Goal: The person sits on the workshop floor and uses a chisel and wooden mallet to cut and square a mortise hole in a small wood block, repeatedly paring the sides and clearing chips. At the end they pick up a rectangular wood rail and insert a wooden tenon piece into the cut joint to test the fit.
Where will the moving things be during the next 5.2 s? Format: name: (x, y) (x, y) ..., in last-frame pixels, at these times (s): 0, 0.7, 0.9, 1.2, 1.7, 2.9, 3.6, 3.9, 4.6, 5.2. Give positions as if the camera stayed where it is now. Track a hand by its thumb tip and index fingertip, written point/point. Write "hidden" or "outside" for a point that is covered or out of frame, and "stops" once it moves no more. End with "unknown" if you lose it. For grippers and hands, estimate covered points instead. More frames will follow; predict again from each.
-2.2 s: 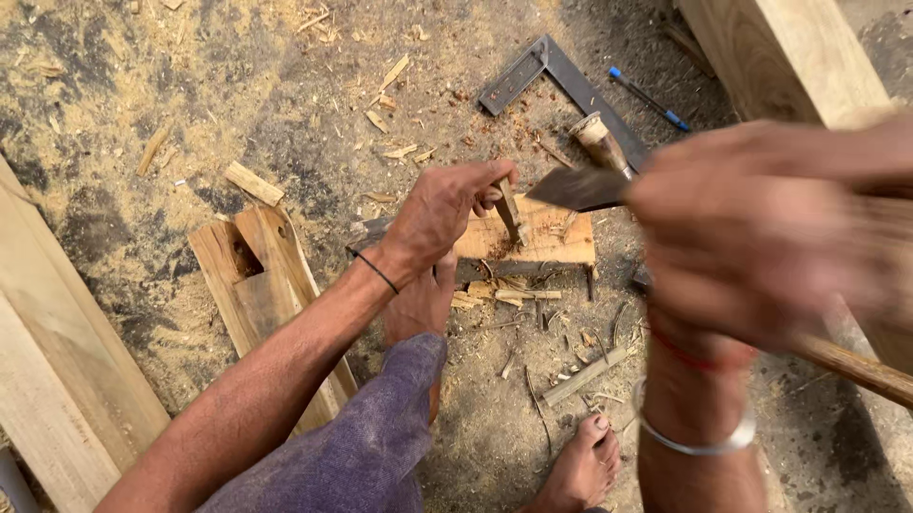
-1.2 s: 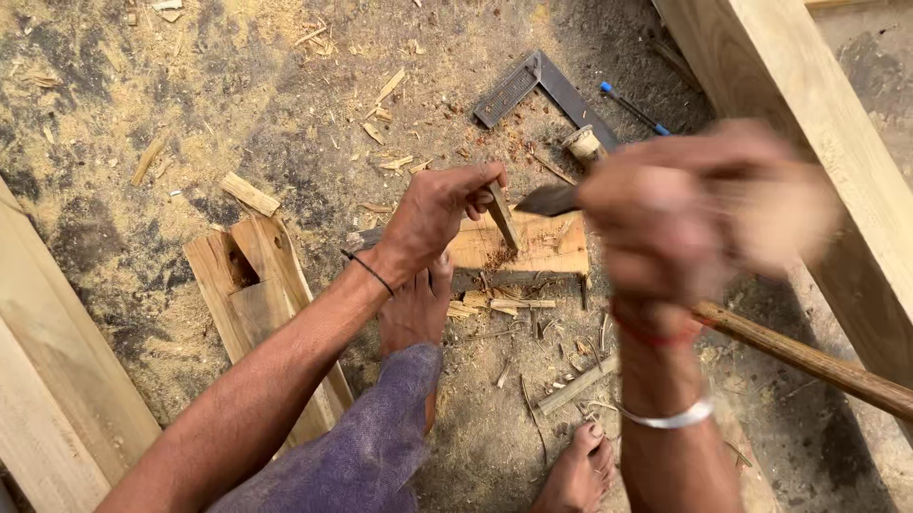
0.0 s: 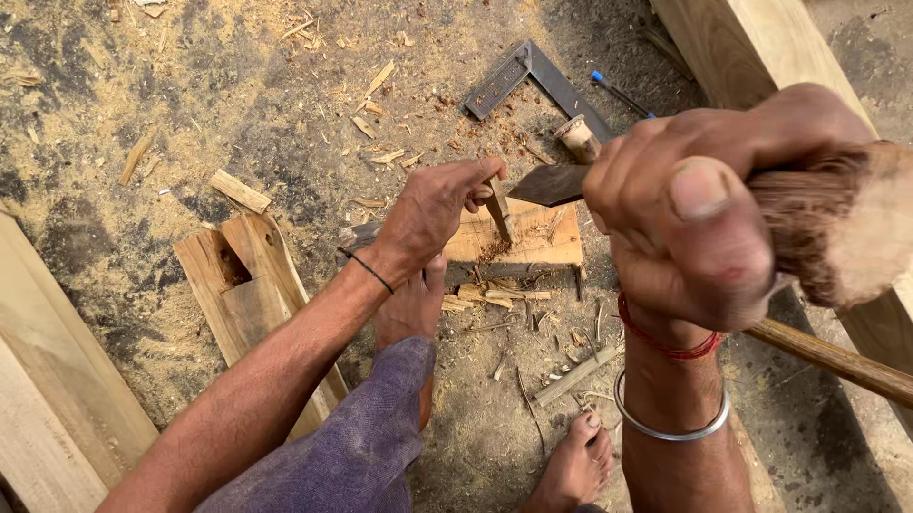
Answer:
wide chisel with frayed wooden handle: (763, 214) (622, 166) (766, 205) (647, 189) (732, 196) (604, 181) (620, 181) (566, 198) (612, 187) (650, 193)
left hand: (480, 179)/(503, 173) (472, 188)/(503, 167) (479, 181)/(509, 168) (477, 186)/(505, 169) (479, 182)/(506, 170) (475, 187)/(497, 165) (467, 195)/(490, 175) (469, 196)/(495, 169) (473, 188)/(496, 173) (484, 182)/(492, 179)
right hand: (646, 193)/(646, 191) (588, 156)/(593, 167) (670, 191)/(646, 208) (612, 191)/(620, 182) (646, 203)/(642, 204) (560, 173)/(564, 189) (579, 152)/(585, 167) (513, 162)/(522, 163) (535, 172)/(548, 174) (584, 162)/(593, 168)

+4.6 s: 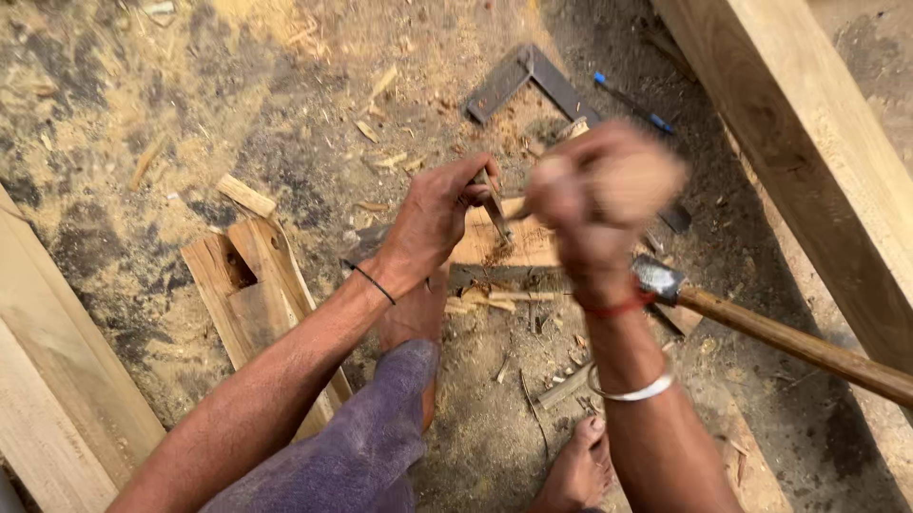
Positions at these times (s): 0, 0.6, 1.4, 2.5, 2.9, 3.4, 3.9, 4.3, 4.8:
wide chisel with frayed wooden handle: (613, 190) (651, 195) (662, 189) (613, 197) (612, 190) (640, 193) (660, 196) (653, 203) (569, 200)
left hand: (476, 190)/(498, 176) (487, 185)/(495, 182) (503, 181)/(497, 173) (489, 175)/(496, 166) (484, 180)/(499, 169) (479, 177)/(496, 168) (471, 191)/(507, 169) stops
right hand: (537, 175)/(549, 177) (585, 165)/(594, 170) (606, 167)/(621, 167) (569, 157)/(576, 164) (573, 159)/(581, 157) (585, 179)/(592, 182) (588, 179)/(594, 186) (584, 190)/(596, 194) (525, 171)/(539, 194)

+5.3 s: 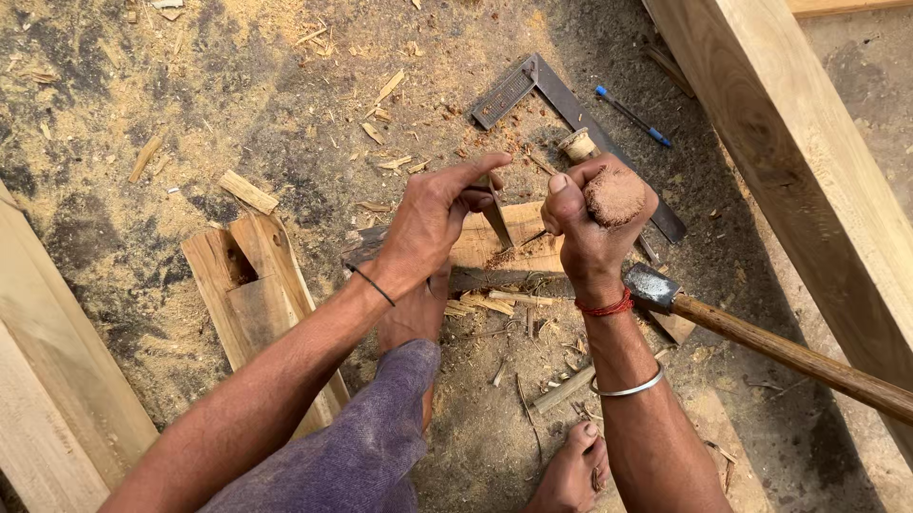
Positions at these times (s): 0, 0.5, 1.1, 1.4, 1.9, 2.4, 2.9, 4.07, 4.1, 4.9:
wide chisel with frayed wooden handle: (603, 204) (607, 213) (699, 221) (643, 213) (728, 220) (641, 204) (589, 208) (580, 201) (584, 202) (587, 215)
left hand: (478, 195)/(506, 165) (482, 191)/(504, 175) (479, 192)/(497, 180) (469, 193)/(489, 178) (478, 192)/(497, 179) (478, 195)/(497, 177) (472, 193)/(498, 167) (479, 190)/(502, 170) stops
right hand: (559, 174)/(562, 193) (568, 180)/(569, 186) (627, 205)/(634, 199) (599, 185)/(605, 186) (643, 212)/(651, 191) (595, 188)/(598, 187) (557, 183)/(559, 187) (559, 166)/(561, 179) (551, 164)/(552, 178) (541, 191)/(544, 204)

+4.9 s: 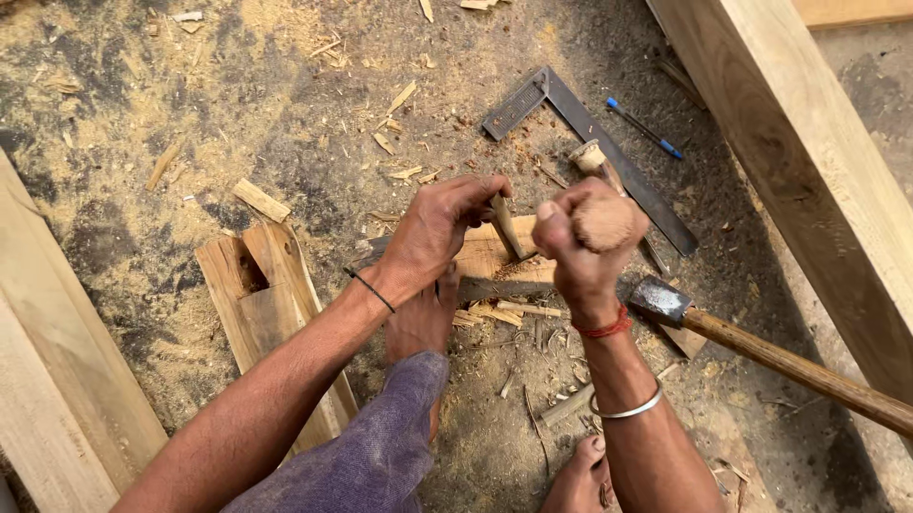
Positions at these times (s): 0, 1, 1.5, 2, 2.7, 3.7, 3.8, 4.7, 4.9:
wide chisel with frayed wooden handle: (596, 228) (625, 220) (621, 222) (616, 210) (558, 194) (612, 181) (605, 181) (604, 197) (595, 196)
thin wooden peg: (506, 227) (501, 220) (506, 221) (507, 232) (519, 188) (508, 211) (504, 211) (514, 215) (512, 214)
left hand: (481, 204)/(513, 185) (474, 215)/(504, 194) (487, 213)/(513, 185) (487, 196)/(492, 181) (514, 187)/(525, 170) (498, 197)/(505, 179) (492, 193)/(500, 175) (503, 208)/(528, 210) (501, 208)/(525, 210)
right hand: (551, 203)/(554, 216) (572, 187)/(574, 199) (573, 198)/(576, 213) (574, 177)/(576, 192) (519, 208)/(523, 203) (593, 124)/(614, 98) (587, 128)/(609, 119) (588, 163)/(602, 161) (563, 170)/(576, 169)

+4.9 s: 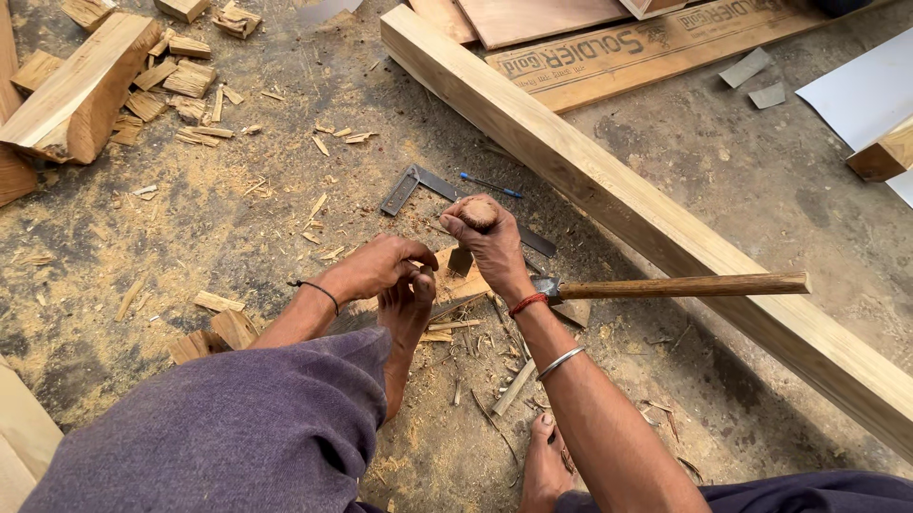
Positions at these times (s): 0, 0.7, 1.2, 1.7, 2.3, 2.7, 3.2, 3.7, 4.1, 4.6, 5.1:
wide chisel with frayed wooden handle: (472, 231) (464, 233) (463, 235) (457, 233) (434, 196) (415, 216) (430, 215) (431, 225) (428, 236) (423, 232) (424, 230)
long-handled adze hammer: (668, 288) (668, 288) (668, 288) (668, 288) (668, 288) (678, 323) (648, 398) (588, 179) (532, 177) (524, 163) (521, 168)
left hand: (415, 267)/(434, 264) (414, 273)/(429, 271) (408, 275)/(423, 270) (399, 267)/(418, 267) (441, 237)/(439, 218) (450, 239)/(439, 231) (469, 232)/(448, 240) (464, 237)/(446, 238) (459, 244)/(436, 259) (456, 237)/(435, 254) (457, 238)/(427, 257)
right hand: (443, 219)/(453, 218) (434, 223)/(444, 220) (430, 228)/(441, 225) (423, 231)/(436, 227) (422, 197)/(429, 161) (575, 327)/(595, 313) (553, 339)/(557, 352) (552, 192)/(562, 169) (511, 205)/(516, 183) (509, 187)/(520, 172) (513, 187)/(534, 179)

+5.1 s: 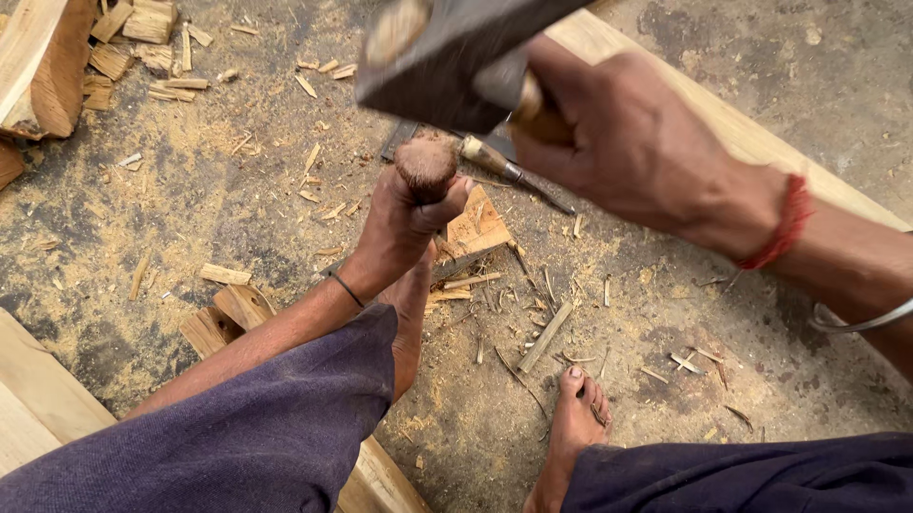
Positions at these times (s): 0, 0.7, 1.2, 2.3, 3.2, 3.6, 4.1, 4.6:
wide chisel with frayed wooden handle: (428, 178) (420, 187) (404, 209) (402, 200) (416, 191) (417, 198) (402, 206) (387, 193)
long-handled adze hammer: (525, 100) (500, 142) (493, 164) (471, 152) (510, 107) (503, 129) (495, 155) (542, 141)
left hand: (467, 184)/(435, 209) (465, 191)/(446, 214) (452, 205)/(443, 215) (452, 194)/(440, 208) (458, 202)/(444, 206) (459, 206)/(438, 220) (453, 216)/(443, 205) (433, 190)/(425, 192)
right hand: (525, 120)/(551, 107) (502, 171)/(523, 144) (484, 196)/(507, 167) (479, 179)/(498, 155) (467, 145)/(491, 125) (496, 175)/(514, 150) (498, 196)/(515, 186) (491, 198)/(511, 191)

